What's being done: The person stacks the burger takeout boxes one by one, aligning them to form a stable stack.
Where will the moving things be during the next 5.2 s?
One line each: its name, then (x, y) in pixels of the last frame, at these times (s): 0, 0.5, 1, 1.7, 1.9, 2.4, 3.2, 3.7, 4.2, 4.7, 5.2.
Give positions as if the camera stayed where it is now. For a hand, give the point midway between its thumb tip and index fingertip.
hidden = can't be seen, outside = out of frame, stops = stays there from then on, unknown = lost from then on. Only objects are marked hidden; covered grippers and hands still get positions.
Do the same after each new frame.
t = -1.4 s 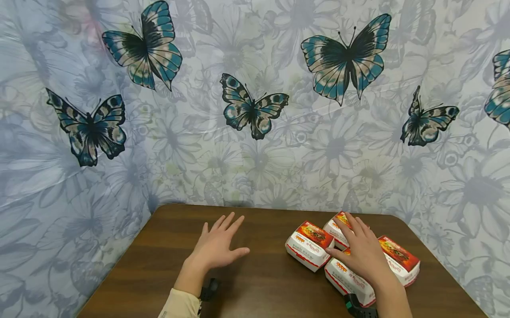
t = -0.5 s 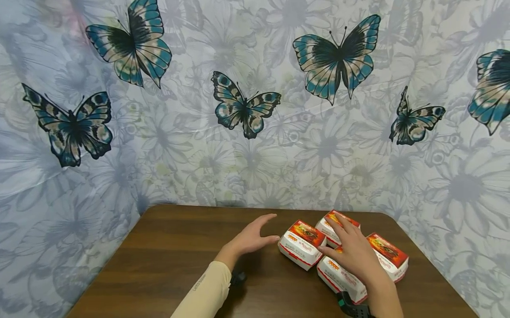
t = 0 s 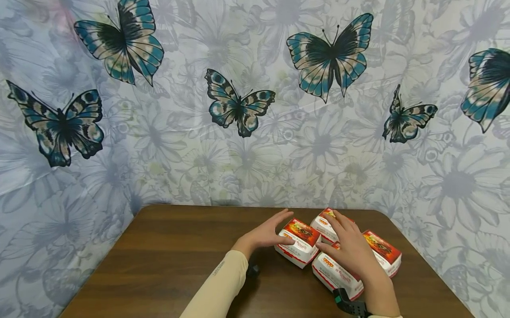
red and white burger box: (298, 242) (298, 243) (294, 245) (283, 246) (279, 247) (271, 249) (258, 254) stops
red and white burger box: (337, 271) (337, 271) (337, 271) (337, 271) (337, 271) (339, 271) (334, 271) (322, 264) (313, 257) (312, 257) (313, 253)
left hand: (295, 228) (298, 235) (291, 238) (278, 241) (275, 242) (265, 245) (253, 252) (253, 252) (247, 248) stops
right hand: (321, 229) (325, 231) (328, 235) (333, 247) (338, 250) (344, 262) (339, 269) (327, 264) (317, 258) (316, 258) (318, 253)

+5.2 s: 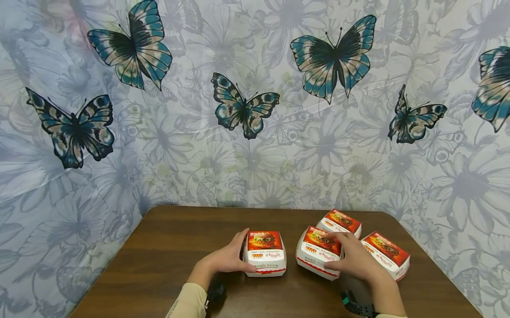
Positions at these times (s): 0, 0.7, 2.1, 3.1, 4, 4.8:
red and white burger box: (265, 254) (267, 255) (269, 263) (273, 266) stops
red and white burger box: (320, 253) (312, 235) (288, 241) (275, 240) stops
left hand: (251, 249) (255, 250) (260, 252) (266, 254) (261, 235) (262, 236)
right hand: (325, 253) (321, 239) (296, 243) (283, 243) stops

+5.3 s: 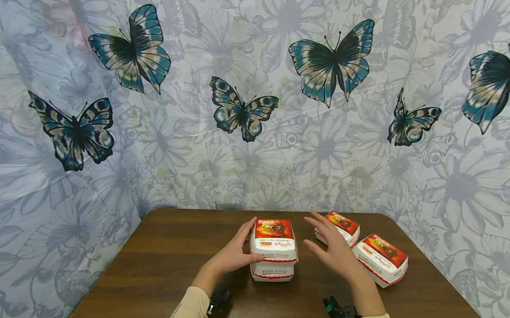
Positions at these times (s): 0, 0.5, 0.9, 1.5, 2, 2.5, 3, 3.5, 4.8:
red and white burger box: (380, 260) (380, 260) (380, 260) (380, 260) (376, 261) (376, 261) (376, 261) (377, 258) (348, 217)
right hand: (304, 231) (329, 226) (346, 227) (369, 239) (375, 247) (380, 255) (383, 258) (384, 257) (355, 217)

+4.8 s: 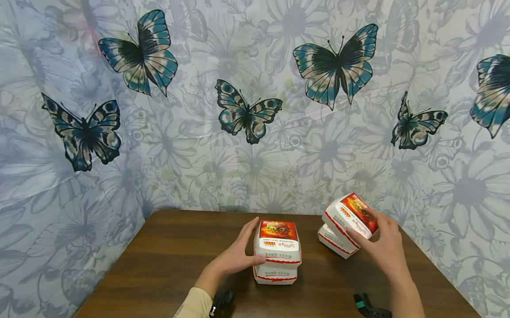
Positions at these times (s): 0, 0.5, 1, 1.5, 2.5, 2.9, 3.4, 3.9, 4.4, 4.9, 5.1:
red and white burger box: (351, 221) (328, 213) (304, 215) (291, 224) (283, 222) stops
left hand: (263, 238) (263, 236) (265, 235) (265, 236) (267, 236) (266, 235) (265, 235) (264, 233) (261, 228) stops
right hand: (359, 220) (335, 215) (313, 219) (300, 224) (292, 225) (290, 225) (290, 225) (290, 225) (294, 224) (306, 219) (317, 214)

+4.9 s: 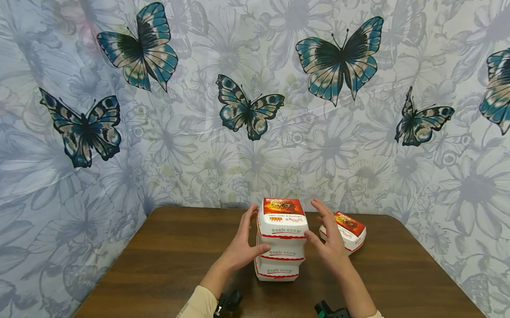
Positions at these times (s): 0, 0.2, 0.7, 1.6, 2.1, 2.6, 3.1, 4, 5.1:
red and white burger box: (347, 231) (347, 231) (347, 231) (340, 233) (340, 233) (339, 235) (338, 232) (336, 203) (323, 201)
right hand: (309, 217) (319, 212) (344, 208) (348, 232) (347, 235) (347, 237) (347, 233) (347, 211) (345, 202)

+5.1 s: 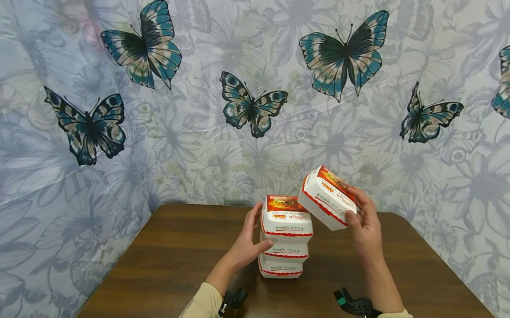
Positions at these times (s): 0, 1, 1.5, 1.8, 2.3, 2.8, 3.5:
red and white burger box: (328, 198) (295, 194) (288, 195) stops
right hand: (350, 199) (314, 189) (305, 189) (303, 189) (304, 188) (305, 188) (313, 193)

